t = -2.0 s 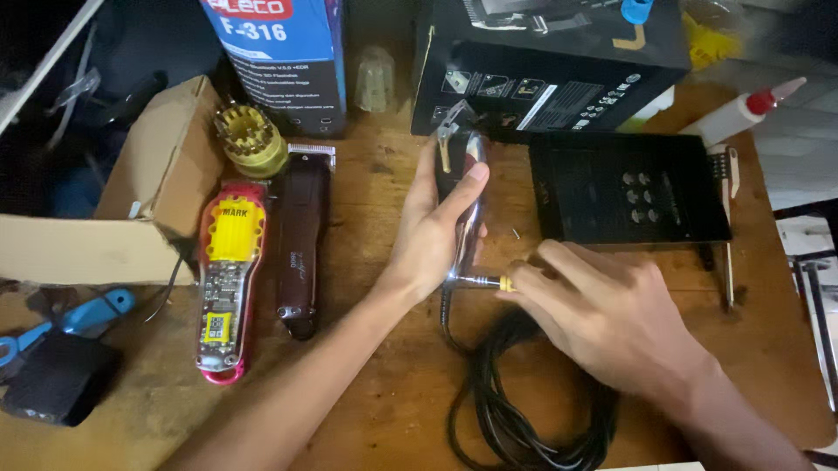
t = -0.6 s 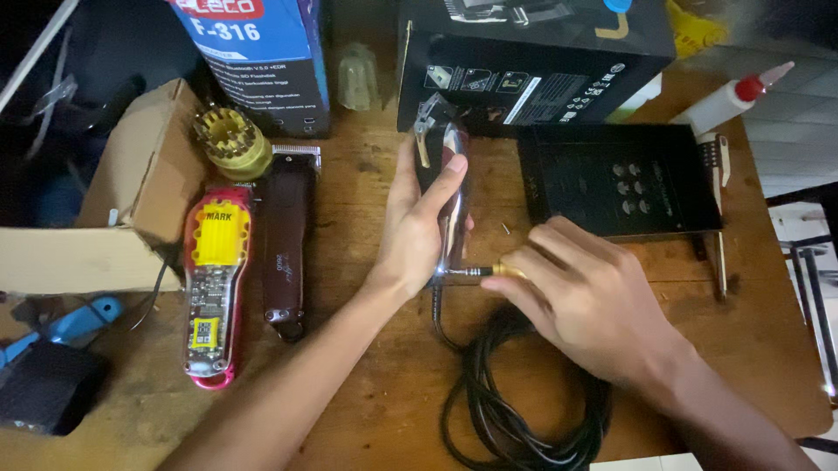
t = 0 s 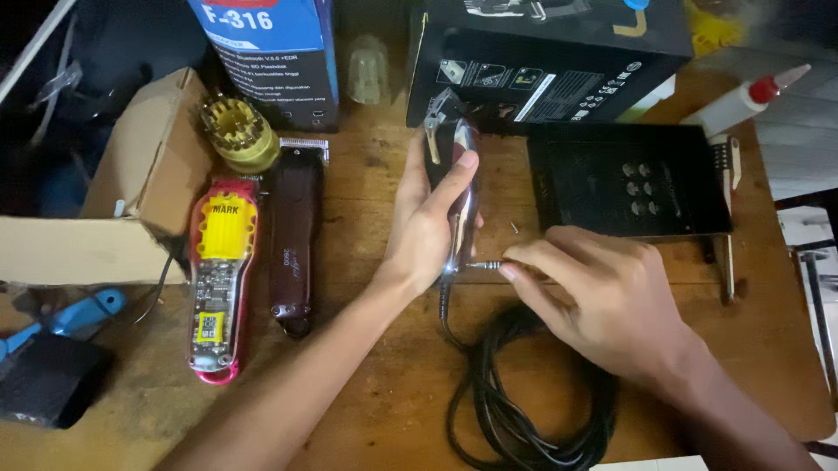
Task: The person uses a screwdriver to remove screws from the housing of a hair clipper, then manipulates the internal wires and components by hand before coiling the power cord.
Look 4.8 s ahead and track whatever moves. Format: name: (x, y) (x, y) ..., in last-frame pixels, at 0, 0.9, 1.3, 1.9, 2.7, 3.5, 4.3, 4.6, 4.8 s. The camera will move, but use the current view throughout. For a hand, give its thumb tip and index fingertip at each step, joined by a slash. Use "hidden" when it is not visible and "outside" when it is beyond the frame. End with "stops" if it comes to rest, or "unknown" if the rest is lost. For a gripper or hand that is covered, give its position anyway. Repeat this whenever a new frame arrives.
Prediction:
right hand: (510, 272)/(514, 257) (505, 277)/(509, 263) (504, 280)/(508, 266) (503, 285)/(513, 264) (505, 293)/(512, 262) (503, 296)/(517, 267) (503, 294)/(510, 273) (506, 293)/(514, 271) (514, 289)/(523, 274)

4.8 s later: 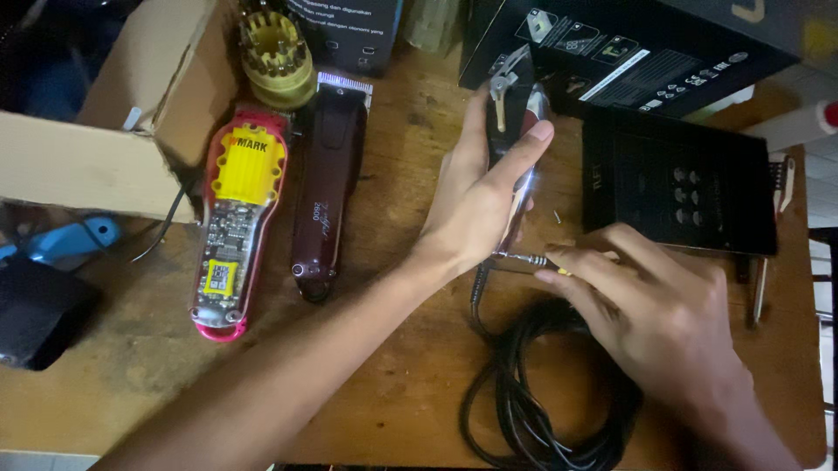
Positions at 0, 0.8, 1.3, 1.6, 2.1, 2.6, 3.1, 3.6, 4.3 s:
right hand: (552, 281)/(564, 267) (550, 283)/(559, 262) (541, 287)/(545, 260) (549, 273)/(558, 256) (541, 273)/(550, 255) (547, 273)/(553, 258) (544, 278)/(552, 269) (544, 293)/(553, 249) (531, 277)/(536, 251)

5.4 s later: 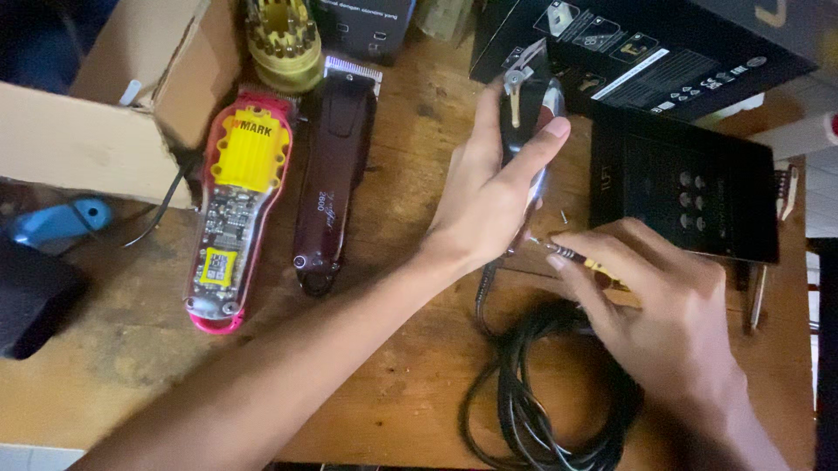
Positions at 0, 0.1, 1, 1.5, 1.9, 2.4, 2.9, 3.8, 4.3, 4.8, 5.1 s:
yellow-handled screwdriver: (594, 266) (602, 263) (643, 241) (613, 276) (585, 283) (587, 284) (581, 288) (581, 280) stops
small metal screw: (532, 238) (540, 237) (557, 228) stops
left hand: (564, 123)/(527, 74) (568, 123)/(528, 70) (567, 125)/(522, 70) (554, 125)/(543, 114) (555, 120)/(540, 108) (558, 123)/(537, 98) (562, 125)/(540, 103) (562, 121)/(541, 105) (557, 123)/(536, 103) (562, 123)/(543, 106) (556, 124)/(538, 113)
right hand: (560, 260)/(561, 240) (565, 258)/(568, 235) (598, 225)/(606, 218) (584, 274)/(583, 258) (567, 288)/(557, 260) (569, 289)/(558, 260) (563, 293)/(556, 263) (564, 278)/(597, 286) (553, 288)/(587, 285) (547, 289)/(582, 280) (564, 284)/(586, 275)

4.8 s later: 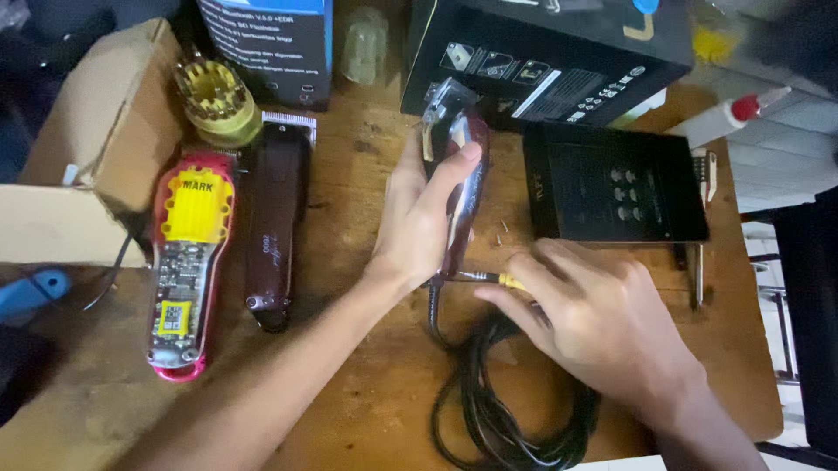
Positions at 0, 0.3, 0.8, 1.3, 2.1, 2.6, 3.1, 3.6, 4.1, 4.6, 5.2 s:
right hand: (488, 299)/(518, 285) (503, 291)/(524, 280) (501, 298)/(513, 289) (498, 311)/(513, 286) (497, 299)/(525, 283) (496, 295)/(522, 281) (511, 296)/(519, 274) (521, 276)/(540, 272) (517, 262)/(538, 245) (517, 280)/(534, 256) (514, 258)/(534, 260)

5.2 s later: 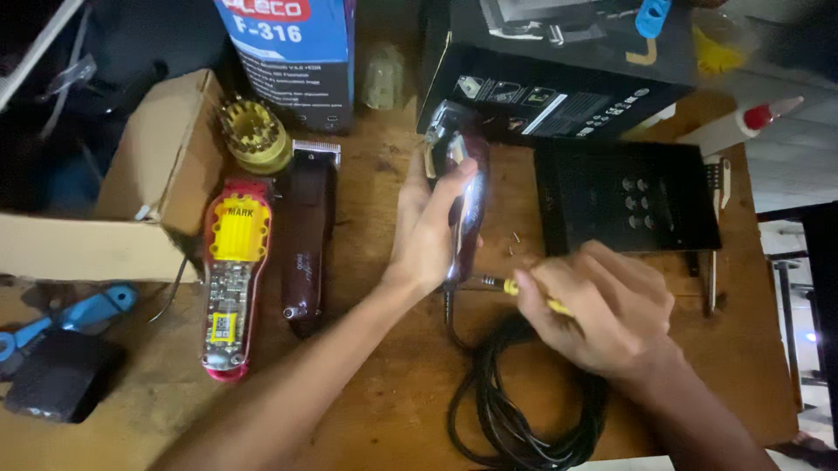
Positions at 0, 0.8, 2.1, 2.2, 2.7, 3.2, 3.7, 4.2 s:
maroon and chrome corded hair clipper: (462, 196) (459, 193) (446, 189) (444, 189) (445, 187) stops
yellow-handled screwdriver: (526, 292) (528, 283) (532, 270) stops
left hand: (467, 169)/(459, 152) (464, 165)/(456, 152) (441, 159)/(435, 149) (445, 158)/(437, 149) (449, 156)/(437, 146) (451, 154)/(439, 144) stops
right hand: (518, 268)/(536, 270) (513, 289)/(539, 255) (517, 283)/(528, 272) (521, 276)/(530, 265) (525, 290)/(525, 276) (513, 280)/(525, 275) stops

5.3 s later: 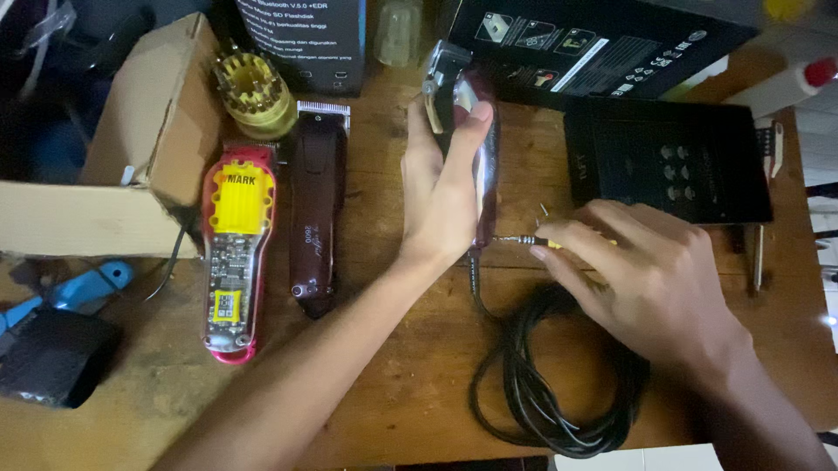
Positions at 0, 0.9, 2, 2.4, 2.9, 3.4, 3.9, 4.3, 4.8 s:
yellow-handled screwdriver: (558, 243) (558, 243) (558, 239) (583, 246) (543, 235) (532, 243) (539, 260) (549, 253) (547, 267)
right hand: (546, 258)/(551, 236) (534, 265)/(550, 241) (553, 251)/(548, 241) (537, 241)/(537, 219) (503, 246)/(515, 234) (506, 259)/(513, 233) (519, 270)/(523, 240) (521, 267)/(519, 236) (510, 262)/(502, 237)

